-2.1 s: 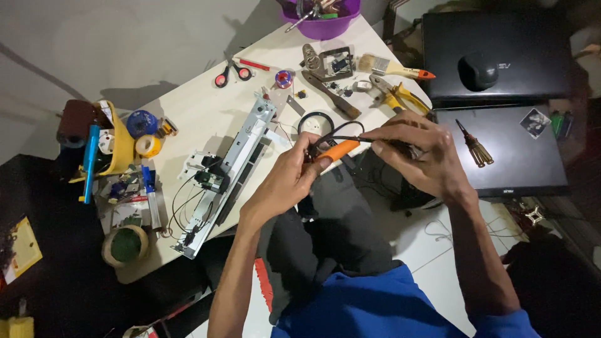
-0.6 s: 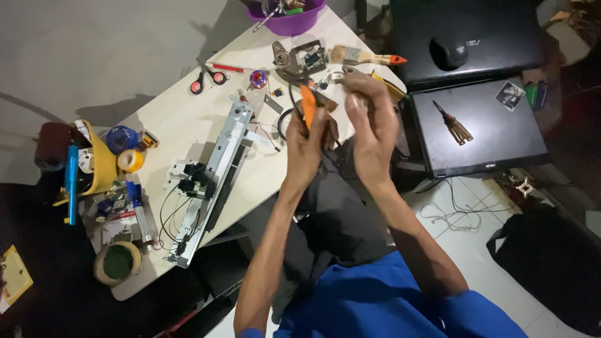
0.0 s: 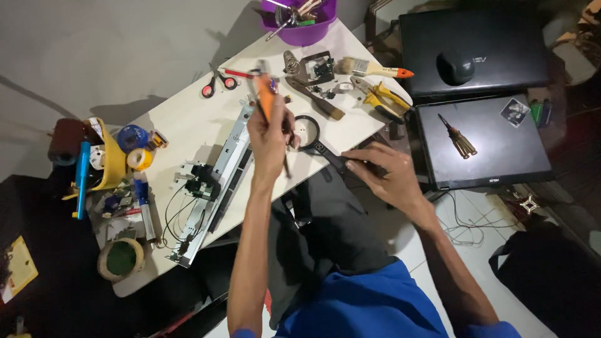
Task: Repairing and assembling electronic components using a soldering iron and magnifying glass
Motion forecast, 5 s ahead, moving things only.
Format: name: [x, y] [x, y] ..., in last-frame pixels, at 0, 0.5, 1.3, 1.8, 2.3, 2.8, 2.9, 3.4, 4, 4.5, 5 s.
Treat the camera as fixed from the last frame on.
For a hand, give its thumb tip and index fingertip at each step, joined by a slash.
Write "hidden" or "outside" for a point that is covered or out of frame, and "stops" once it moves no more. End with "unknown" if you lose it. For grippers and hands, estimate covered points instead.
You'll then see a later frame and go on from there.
orange soldering iron with black cord: [269, 109] [325, 150] [297, 132] [307, 138] [327, 141] [373, 145] [367, 154] [361, 151] [281, 94] [321, 146] [328, 170]
left hand: [281, 100]/[290, 112] [359, 155]/[346, 139] [317, 124]/[322, 140] [330, 137]/[329, 144] [360, 140]/[355, 129] [382, 158]/[376, 154] [383, 156]/[373, 160] [379, 151]/[373, 158] [300, 86]/[309, 103] [357, 164]/[339, 164] [351, 182]/[340, 192]
right hand: [348, 160]/[344, 154] [336, 141]/[342, 131] [349, 150]/[343, 124] [340, 127]/[341, 115] [343, 121]/[350, 110] [337, 143]/[359, 103] [346, 135]/[355, 117] [346, 123]/[350, 116] [369, 164]/[365, 155] [350, 142]/[351, 134] [345, 189]/[326, 136]

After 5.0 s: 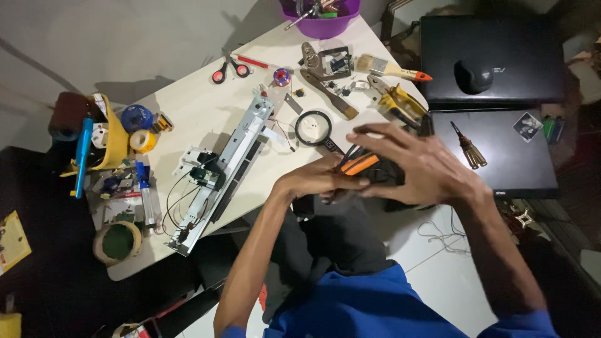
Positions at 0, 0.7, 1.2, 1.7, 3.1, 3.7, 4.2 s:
orange soldering iron with black cord: [346, 171] [335, 172] [317, 133] [343, 123] [366, 173] [293, 114] [282, 110]
left hand: [368, 185]/[354, 195] [361, 186]/[344, 194] [334, 139]/[328, 154] [374, 123]/[368, 127] [362, 190]/[362, 172] [309, 116]/[300, 114] [293, 113]/[279, 98]
right hand: [363, 193]/[349, 137] [359, 181]/[340, 159] [373, 139]/[368, 108] [364, 125]/[367, 115] [393, 111]/[388, 100] [360, 171]/[351, 154] [360, 204]/[357, 193]

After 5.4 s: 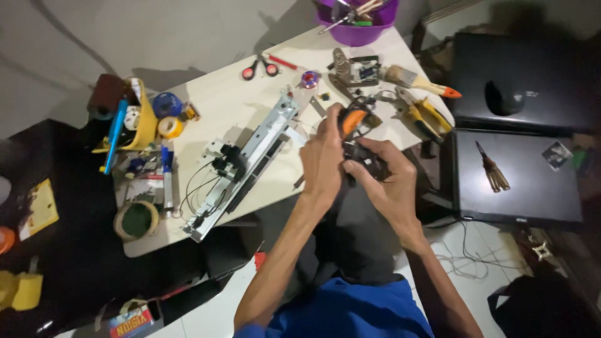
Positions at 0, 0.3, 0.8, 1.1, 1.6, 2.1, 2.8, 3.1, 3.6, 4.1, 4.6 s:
orange soldering iron with black cord: [342, 134] [346, 136] [350, 140] [345, 138] [336, 132] [337, 136] [337, 137] [334, 131] [327, 129] [320, 135] [311, 134]
left hand: [344, 145]/[338, 112] [342, 149]/[343, 112] [366, 155]/[348, 97] [351, 151]/[341, 118] [345, 145]/[324, 124] [341, 148]/[335, 131] [342, 143]/[335, 131] [339, 140]/[335, 122] [334, 132]/[331, 124] [329, 140]/[330, 134] [321, 134]/[322, 132]
right hand: [347, 158]/[358, 136] [354, 154]/[366, 137] [369, 151]/[376, 126] [366, 153]/[378, 125] [358, 155]/[365, 129] [360, 162]/[365, 131] [367, 158]/[365, 139] [366, 164]/[360, 144] [348, 171]/[347, 156] [440, 153]/[455, 129] [445, 148]/[456, 135]

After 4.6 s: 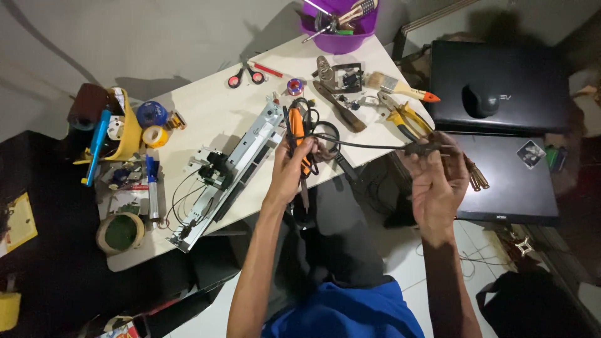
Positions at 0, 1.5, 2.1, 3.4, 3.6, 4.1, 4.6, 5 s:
orange soldering iron with black cord: [300, 139] [320, 146] [324, 158] [316, 170] [326, 177] [334, 191] [336, 198] [339, 213]
left hand: [311, 139]/[311, 137] [341, 142]/[341, 167] [339, 157]/[341, 158] [329, 160]/[324, 178] [325, 169]/[332, 184] [352, 196]/[353, 208] [353, 209]/[340, 210] [359, 224]/[359, 229]
right hand: [430, 150]/[440, 137] [332, 198]/[325, 189] [345, 166]/[342, 171] [392, 111]/[383, 107] [412, 88]/[406, 81] [418, 77]/[412, 71] [384, 184]/[372, 140] [363, 214]/[359, 200]

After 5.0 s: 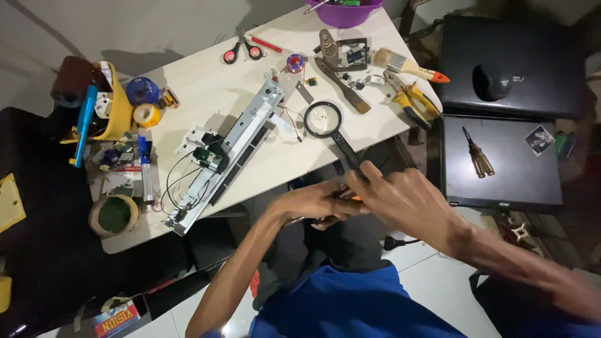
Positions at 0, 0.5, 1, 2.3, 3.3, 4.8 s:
orange soldering iron with black cord: [344, 198] [340, 193] [330, 197] [298, 118] [335, 164] [306, 132]
left hand: [365, 210]/[364, 215] [348, 206]/[354, 199] [346, 213]/[332, 216] [303, 126]/[288, 106] [358, 160]/[334, 174] [300, 115]/[321, 125]
right hand: [368, 199]/[365, 185] [363, 185]/[362, 185] [378, 189]/[361, 167] [347, 216]/[339, 206] [318, 60]/[316, 65] [344, 131]/[337, 101]

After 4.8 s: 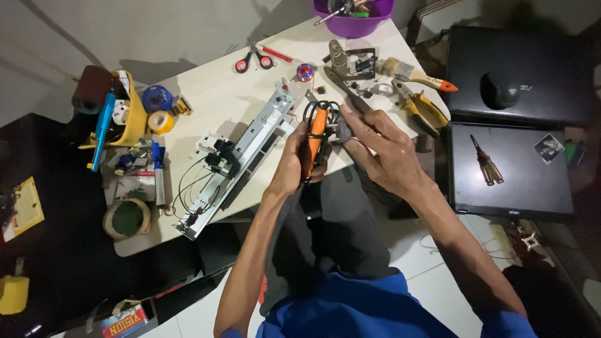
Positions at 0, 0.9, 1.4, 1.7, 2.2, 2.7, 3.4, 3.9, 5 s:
orange soldering iron with black cord: [315, 139] [322, 134] [321, 141] [312, 138] [316, 142] [321, 141] [330, 148] [324, 140] [293, 129]
left hand: [308, 123]/[328, 133] [322, 133]/[334, 132] [321, 136]/[324, 153] [311, 131]/[318, 145] [316, 135]/[317, 153] [317, 136]/[318, 158] [328, 138]/[340, 151] [323, 133]/[334, 138] [287, 128]/[300, 125]
right hand: [351, 139]/[344, 109] [333, 141]/[330, 131] [333, 148]/[342, 146] [340, 161]/[338, 140] [331, 133]/[335, 113] [339, 143]/[342, 125] [349, 155]/[341, 147] [341, 154]/[332, 144] [314, 169]/[316, 155]

